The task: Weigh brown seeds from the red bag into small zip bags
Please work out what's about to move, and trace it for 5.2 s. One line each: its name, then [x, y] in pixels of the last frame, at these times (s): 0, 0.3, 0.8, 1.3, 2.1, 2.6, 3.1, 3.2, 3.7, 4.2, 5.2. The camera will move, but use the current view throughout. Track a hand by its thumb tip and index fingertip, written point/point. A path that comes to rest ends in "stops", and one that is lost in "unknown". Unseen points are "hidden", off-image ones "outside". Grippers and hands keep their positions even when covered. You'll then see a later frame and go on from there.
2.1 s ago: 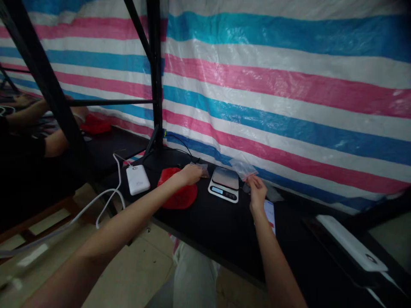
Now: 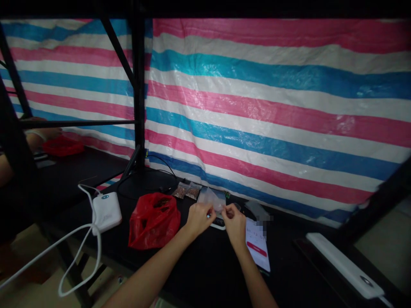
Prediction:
clear zip bag: [212, 200] [212, 197] [216, 211] [215, 211] [215, 210] [213, 190] [216, 196] [216, 196] [217, 198] [216, 194] [219, 194]
left hand: [212, 208]/[210, 213] [214, 211]/[215, 214] [224, 228]/[225, 207] [222, 223]/[221, 201] [222, 220]/[222, 203] [219, 196]/[216, 185] [219, 203]/[218, 192] [220, 204]/[219, 193] [220, 208]/[220, 193] [220, 198]/[219, 188] [224, 195]/[223, 190]
right hand: [223, 207]/[222, 210] [219, 208]/[217, 208] [219, 211]/[217, 212] [222, 207]/[219, 206] [218, 208]/[216, 207] [244, 219]/[246, 206] [241, 213]/[237, 210] [241, 213]/[238, 210] [246, 211]/[241, 209] [246, 207]/[242, 207] [240, 190]/[237, 190]

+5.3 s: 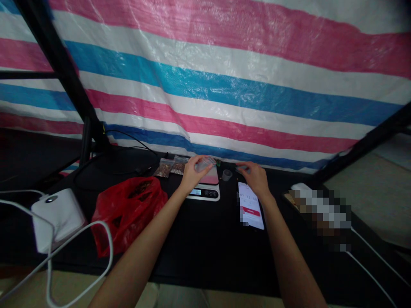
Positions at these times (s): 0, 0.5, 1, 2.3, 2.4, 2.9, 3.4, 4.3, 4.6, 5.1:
clear zip bag: [205, 164] [199, 162] [206, 167] [192, 158] [192, 158] [196, 166] [203, 166] [199, 164] [203, 164] [205, 165]
small clear plastic cup: [227, 175] [227, 175] [227, 175] [227, 175] [227, 175] [227, 175] [227, 175] [230, 171] [220, 159] [219, 162]
left hand: [211, 165]/[209, 158] [205, 163]/[203, 158] [213, 167]/[211, 162] [194, 155]/[195, 152] [195, 156]/[196, 153] [204, 166]/[201, 163] [208, 169]/[205, 162] [207, 168]/[204, 163] [210, 169]/[209, 161] [212, 170]/[209, 160]
right hand: [238, 167]/[236, 164] [236, 175]/[237, 175] [229, 171]/[227, 167] [221, 171]/[218, 168] [224, 176]/[221, 172] [222, 175]/[220, 175] [216, 161]/[215, 161] [227, 176]/[227, 169] [219, 166]/[216, 158] [216, 165]/[211, 156]

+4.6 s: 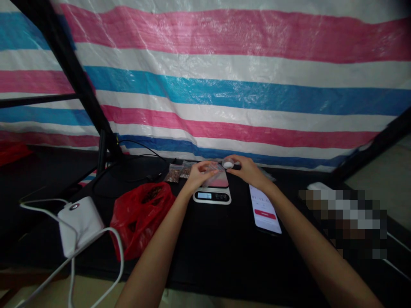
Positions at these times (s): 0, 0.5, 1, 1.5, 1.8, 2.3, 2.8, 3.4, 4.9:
clear zip bag: [212, 169] [215, 169] [213, 168] [212, 177] stops
small clear plastic cup: [229, 163] [228, 166] [229, 165] [235, 212] [149, 202] [161, 216] [171, 214] hidden [226, 166]
red plastic bag of seeds: [142, 217] [142, 217] [142, 217] [142, 217] [143, 223] [143, 223] [131, 228] [141, 230] [134, 220]
left hand: [220, 174]/[218, 166] [221, 175]/[218, 165] [220, 174]/[216, 165] [189, 193]/[189, 175] [129, 209]/[135, 194] [119, 202]/[125, 203] [94, 209]/[98, 205] [128, 231]/[127, 210] [207, 189]/[210, 169]
right hand: [229, 170]/[225, 163] [226, 170]/[220, 160] [228, 170]/[224, 162] [236, 226]/[231, 208] [140, 224]/[137, 209] [148, 240]/[154, 222] [156, 237]/[165, 217] [155, 216]/[160, 215] [220, 174]/[220, 162]

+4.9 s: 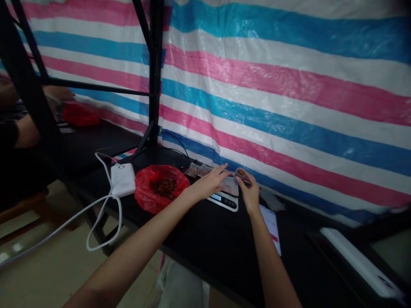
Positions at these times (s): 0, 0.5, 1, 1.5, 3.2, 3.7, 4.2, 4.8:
clear zip bag: [229, 184] [231, 179] [229, 177] [230, 174] [222, 183] [222, 183] [222, 183] [232, 184]
small clear plastic cup: [242, 176] [248, 178] [237, 174] [241, 169] [177, 186] [176, 180] [228, 165] [259, 180]
red plastic bag of seeds: [161, 188] [161, 188] [161, 188] [161, 188] hidden [175, 186] [179, 178] [173, 177]
left hand: [223, 187]/[230, 171] [237, 183]/[236, 175] [236, 180]/[236, 176] [237, 180]/[233, 169] unknown
right hand: [237, 178]/[239, 170] [243, 179]/[248, 173] [241, 177]/[234, 169] [243, 174]/[239, 166] [179, 191]/[173, 183] [174, 186]/[179, 178] [228, 170]/[230, 161] [258, 181]/[262, 179]

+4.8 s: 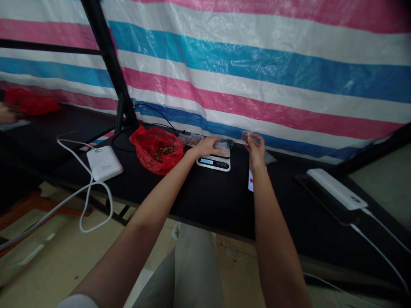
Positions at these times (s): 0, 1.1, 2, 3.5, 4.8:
small clear plastic cup: [248, 137] [227, 140] [236, 132] [162, 149] [243, 134]
left hand: [224, 153]/[222, 141] [225, 147]/[224, 139] [222, 141]/[214, 126] [142, 153]/[148, 153] [229, 153]/[229, 143]
right hand: [247, 138]/[252, 136] [229, 139]/[229, 133] [234, 133]/[237, 127] [168, 153]/[158, 149] [246, 134]/[249, 131]

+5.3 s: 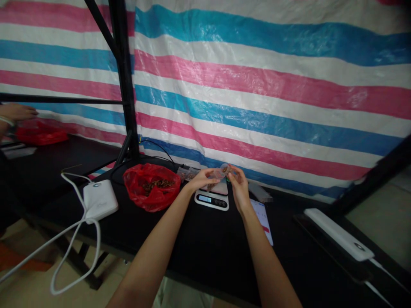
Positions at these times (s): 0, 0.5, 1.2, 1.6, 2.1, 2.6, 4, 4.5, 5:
small clear plastic cup: [225, 169] [223, 173] [238, 174] [236, 175] [233, 178] [237, 184] [152, 192] [158, 183] [225, 175]
red plastic bag of seeds: [152, 187] [152, 187] [152, 187] [152, 187] [152, 187] [152, 187] [150, 190] [147, 192] [145, 192]
left hand: [221, 182]/[222, 172] [220, 182]/[222, 174] [221, 185]/[220, 174] [225, 192]/[224, 174] [196, 168]/[198, 167] [197, 171]/[198, 171] [150, 217]/[151, 215] [146, 218]/[141, 200] [216, 187]/[215, 170]
right hand: [230, 175]/[231, 167] [226, 175]/[222, 168] [237, 177]/[242, 169] [235, 178]/[238, 171] [232, 180]/[235, 172] [234, 185]/[240, 180] [159, 191]/[146, 190] [160, 189]/[159, 177] [224, 177]/[226, 167]

